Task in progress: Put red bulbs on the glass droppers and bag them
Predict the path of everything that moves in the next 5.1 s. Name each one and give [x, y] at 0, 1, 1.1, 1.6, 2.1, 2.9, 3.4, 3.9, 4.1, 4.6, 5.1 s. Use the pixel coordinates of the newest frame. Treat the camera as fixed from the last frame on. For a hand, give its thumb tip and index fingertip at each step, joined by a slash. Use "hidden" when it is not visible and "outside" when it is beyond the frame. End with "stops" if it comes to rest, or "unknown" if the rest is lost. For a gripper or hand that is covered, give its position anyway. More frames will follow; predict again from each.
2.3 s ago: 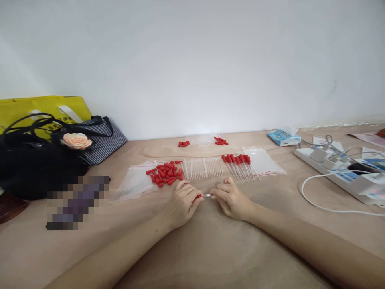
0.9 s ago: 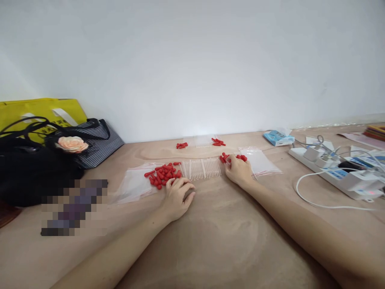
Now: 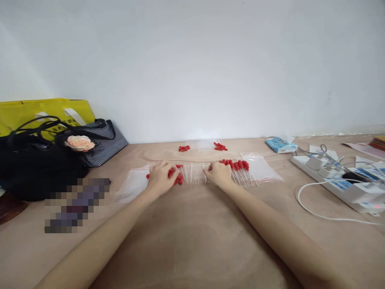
red rubber bulb: hidden [181, 153] [187, 165] [194, 191] [195, 192] [196, 199] [195, 199] [195, 198] [199, 188] [226, 161] hidden
clear glass dropper tube: hidden [201, 164] [205, 162] [209, 187] [207, 190] [207, 197] [205, 198] [205, 197] [210, 191] [230, 168] hidden
left hand: [178, 172]/[177, 174] [179, 155]/[179, 156] [186, 167]/[187, 164] [196, 193]/[197, 192] [197, 195]/[199, 192] [201, 199]/[200, 202] [202, 201]/[201, 201] [201, 199]/[201, 201] [197, 194]/[197, 183] [194, 195]/[196, 190] [194, 196]/[195, 196]
right hand: [206, 170]/[211, 172] [203, 168]/[205, 170] [207, 165]/[209, 169] [217, 192]/[211, 191] [215, 194]/[210, 193] [216, 196]/[209, 198] [210, 198]/[207, 201] [208, 198]/[206, 202] [214, 191]/[211, 195] [229, 169]/[229, 168] [222, 169]/[222, 169]

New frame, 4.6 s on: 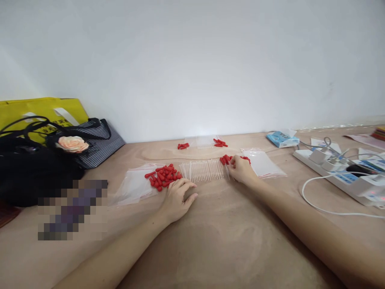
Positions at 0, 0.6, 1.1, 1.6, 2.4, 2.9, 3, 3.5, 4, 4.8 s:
red rubber bulb: hidden hidden hidden hidden [193, 191] [197, 189] [197, 190] [198, 197] [199, 200] [202, 181]
clear glass dropper tube: hidden hidden hidden [216, 179] [212, 189] [209, 189] [209, 190] [209, 196] [208, 199] [213, 185]
left hand: [195, 194]/[196, 189] [195, 195]/[196, 196] [170, 167]/[171, 168] [167, 165]/[172, 165] [194, 196]/[197, 191] [197, 192]/[199, 190] [198, 192]/[201, 191] [202, 198]/[201, 201] [204, 203]/[203, 205] [197, 194]/[197, 183]
right hand: [230, 166]/[230, 165] [223, 167]/[223, 167] [221, 165]/[223, 169] [223, 186]/[218, 181] [220, 192]/[214, 191] [217, 193]/[211, 192] [216, 194]/[210, 193] [218, 195]/[213, 198] [214, 200]/[211, 203] [217, 185]/[216, 190]

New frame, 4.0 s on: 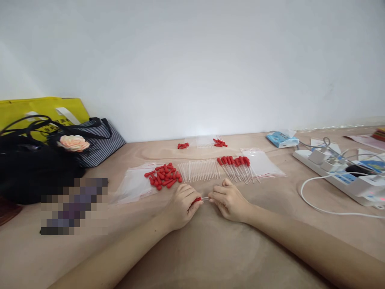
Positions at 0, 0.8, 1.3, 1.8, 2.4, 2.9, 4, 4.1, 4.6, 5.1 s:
red rubber bulb: [198, 199] [201, 181] [221, 159] [221, 159] hidden hidden hidden hidden hidden hidden
clear glass dropper tube: [207, 198] [212, 184] [224, 167] hidden hidden hidden hidden hidden hidden hidden
clear glass dropper tube: hidden hidden hidden hidden hidden [213, 178] [211, 190] [210, 189] [207, 193] [208, 199]
left hand: [202, 202]/[201, 204] [195, 192]/[196, 182] [193, 192]/[195, 190] [193, 193]/[196, 193] [178, 177]/[176, 176] [179, 176]/[176, 176] [198, 194]/[200, 196] [197, 193]/[199, 193] [198, 192]/[201, 194] [202, 200]/[201, 203]
right hand: [212, 199]/[210, 202] [216, 184]/[215, 189] [225, 166]/[226, 167] [222, 166]/[226, 165] [219, 166]/[219, 165] [220, 185]/[221, 188] [218, 192]/[212, 189] [218, 192]/[212, 190] [214, 197]/[206, 195] [214, 199]/[211, 202]

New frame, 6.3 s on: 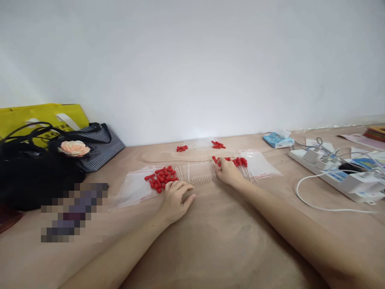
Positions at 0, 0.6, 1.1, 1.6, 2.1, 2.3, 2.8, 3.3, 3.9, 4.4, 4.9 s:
red rubber bulb: hidden hidden [163, 178] [194, 185] [199, 197] [197, 194] [195, 192] [197, 199] [198, 199] [200, 200] [207, 171]
clear glass dropper tube: hidden hidden [188, 168] [195, 160] [215, 182] [212, 188] [207, 193] [207, 199] [208, 197] [209, 199] [216, 179]
left hand: [193, 195]/[195, 190] [191, 190]/[185, 191] [170, 177]/[166, 179] [189, 187]/[188, 188] [200, 199]/[204, 195] [200, 195]/[202, 196] [198, 194]/[199, 194] [200, 199]/[201, 201] [202, 202]/[203, 196] [202, 202]/[205, 201] [195, 194]/[192, 185]
right hand: [219, 168]/[218, 165] [210, 168]/[211, 168] [186, 172]/[190, 171] [198, 167]/[199, 168] [223, 188]/[215, 185] [219, 191]/[214, 192] [214, 196]/[210, 196] [214, 199]/[210, 201] [213, 197]/[211, 196] [213, 198]/[214, 198] [220, 182]/[218, 182]

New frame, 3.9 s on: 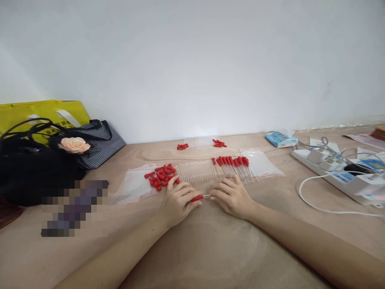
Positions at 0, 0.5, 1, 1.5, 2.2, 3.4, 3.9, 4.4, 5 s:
red rubber bulb: [197, 197] [200, 199] [207, 169] [220, 161] hidden hidden hidden hidden hidden
clear glass dropper tube: [208, 196] [209, 198] [216, 178] [223, 170] hidden hidden hidden hidden hidden
clear glass dropper tube: hidden hidden hidden hidden hidden [215, 194] [214, 196] [207, 193] [205, 199]
left hand: [202, 201]/[202, 195] [201, 201]/[204, 200] [194, 193]/[192, 183] [194, 195]/[192, 198] [188, 190]/[187, 191] [196, 203]/[199, 193] [198, 198]/[200, 197] [195, 196]/[201, 192] [199, 201]/[199, 203]
right hand: [213, 196]/[211, 195] [213, 197]/[213, 197] [221, 181]/[218, 181] [221, 167]/[222, 170] [217, 168]/[217, 170] [222, 196]/[220, 194] [220, 193]/[218, 194] [215, 193]/[214, 195] [217, 198]/[211, 200]

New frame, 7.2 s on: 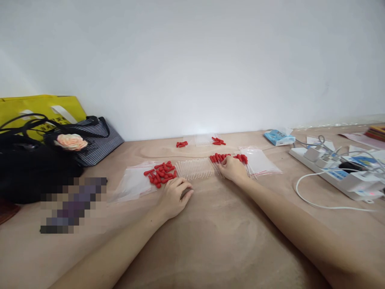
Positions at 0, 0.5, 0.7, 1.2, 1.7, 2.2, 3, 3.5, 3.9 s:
red rubber bulb: hidden hidden hidden [170, 176] [191, 182] [194, 191] [195, 188] [195, 191] [197, 195]
left hand: [191, 191]/[192, 191] [178, 177]/[173, 176] [178, 176]/[173, 175] [174, 173]/[172, 177] [186, 183]/[186, 183] [197, 194]/[199, 190] [196, 190]/[199, 188] [198, 191]/[199, 192] [201, 195]/[201, 197]
right hand: [220, 164]/[224, 164] [214, 166]/[216, 166] [213, 166]/[215, 166] [216, 191]/[219, 190] [214, 193]/[216, 189] [212, 193]/[210, 191] [214, 190]/[211, 191] [213, 195]/[207, 194] [213, 195]/[208, 196]

